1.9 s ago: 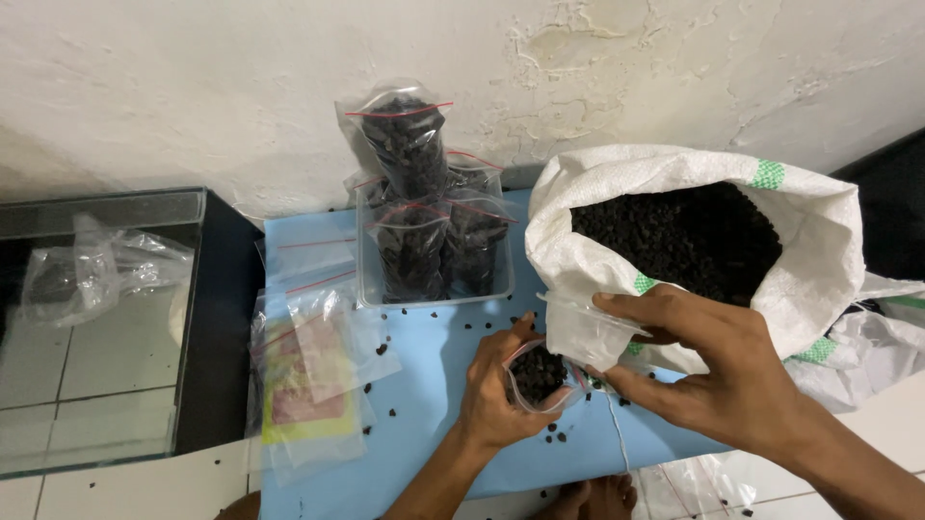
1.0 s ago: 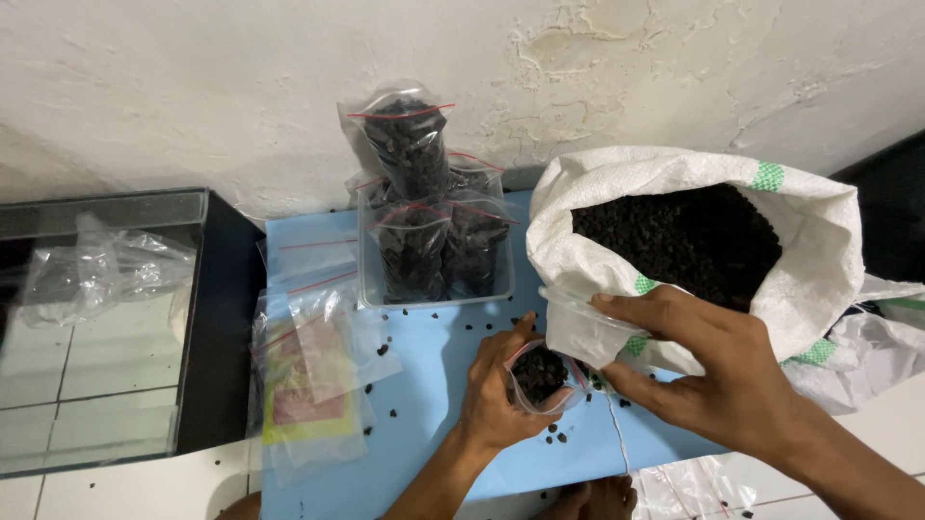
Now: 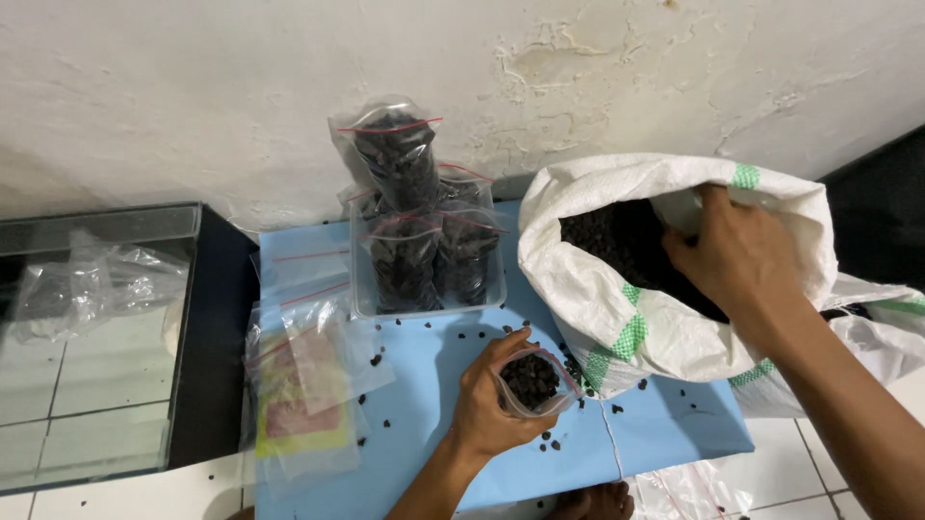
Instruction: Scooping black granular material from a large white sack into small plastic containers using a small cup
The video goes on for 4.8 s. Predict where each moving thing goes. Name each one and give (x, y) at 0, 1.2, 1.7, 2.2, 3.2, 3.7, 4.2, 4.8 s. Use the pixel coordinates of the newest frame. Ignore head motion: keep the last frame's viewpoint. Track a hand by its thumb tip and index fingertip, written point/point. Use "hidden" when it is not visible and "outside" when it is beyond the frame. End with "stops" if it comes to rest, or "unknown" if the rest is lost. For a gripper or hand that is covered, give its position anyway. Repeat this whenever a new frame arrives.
small clear plastic cup: (679, 211) (603, 198) (660, 235) (656, 250) (662, 227) (655, 209) (632, 239) (670, 220)
right hand: (677, 235)/(709, 194) (616, 230)/(619, 198) (688, 263)/(651, 215) (681, 283)/(642, 229) (677, 208)/(660, 198) (659, 229)/(655, 205) (636, 278)/(631, 207) (699, 202)/(674, 201)

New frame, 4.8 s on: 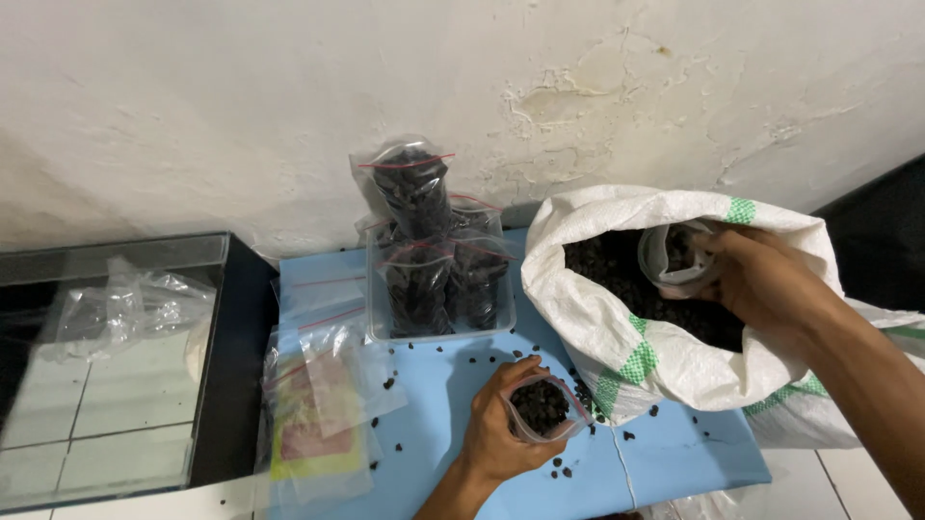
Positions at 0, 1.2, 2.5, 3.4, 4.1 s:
small clear plastic cup: (676, 256) (604, 315) (594, 320) stops
right hand: (703, 240)/(680, 238) (622, 355)/(612, 264) (612, 364)/(619, 252) (610, 364)/(603, 279) (610, 371)/(619, 257)

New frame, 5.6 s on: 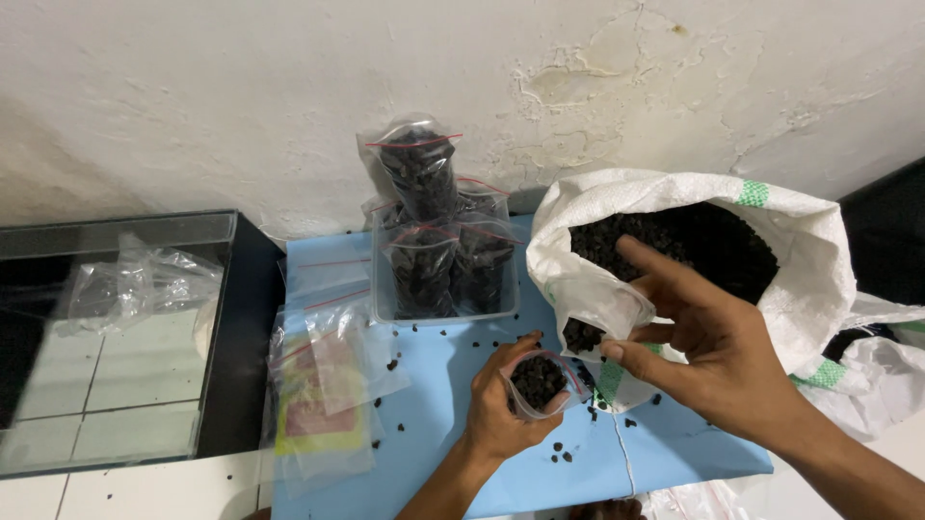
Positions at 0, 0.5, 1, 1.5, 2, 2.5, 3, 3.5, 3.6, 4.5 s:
right hand: (616, 359)/(623, 242) (609, 367)/(609, 256) (610, 364)/(614, 254) (611, 364)/(619, 245) (611, 361)/(606, 269) (610, 367)/(595, 280) (611, 367)/(596, 277) (605, 365)/(595, 276) (606, 365)/(593, 275) (607, 363)/(607, 256)

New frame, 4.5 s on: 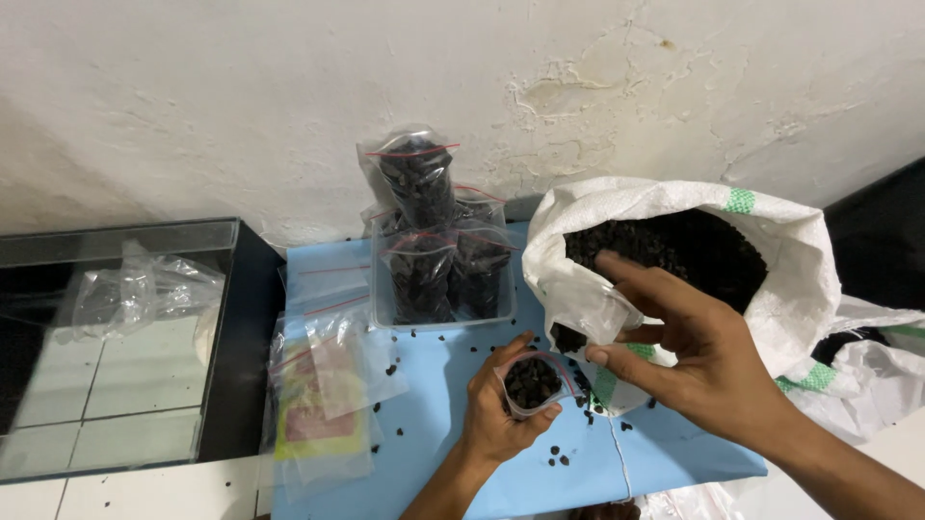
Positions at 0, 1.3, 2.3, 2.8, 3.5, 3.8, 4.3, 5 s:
right hand: (600, 364)/(600, 260) (600, 364)/(588, 276) (599, 357)/(589, 269) (602, 356)/(590, 266) (601, 355)/(598, 260) (603, 355)/(591, 265) stops

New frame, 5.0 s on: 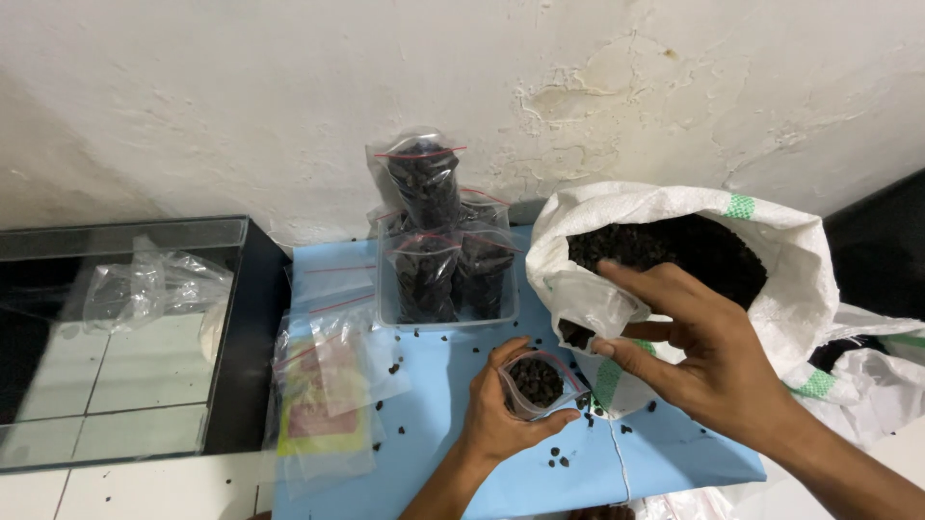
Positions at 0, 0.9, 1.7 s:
right hand: (606, 355)/(597, 268) (609, 354)/(598, 272) (607, 351)/(635, 227)

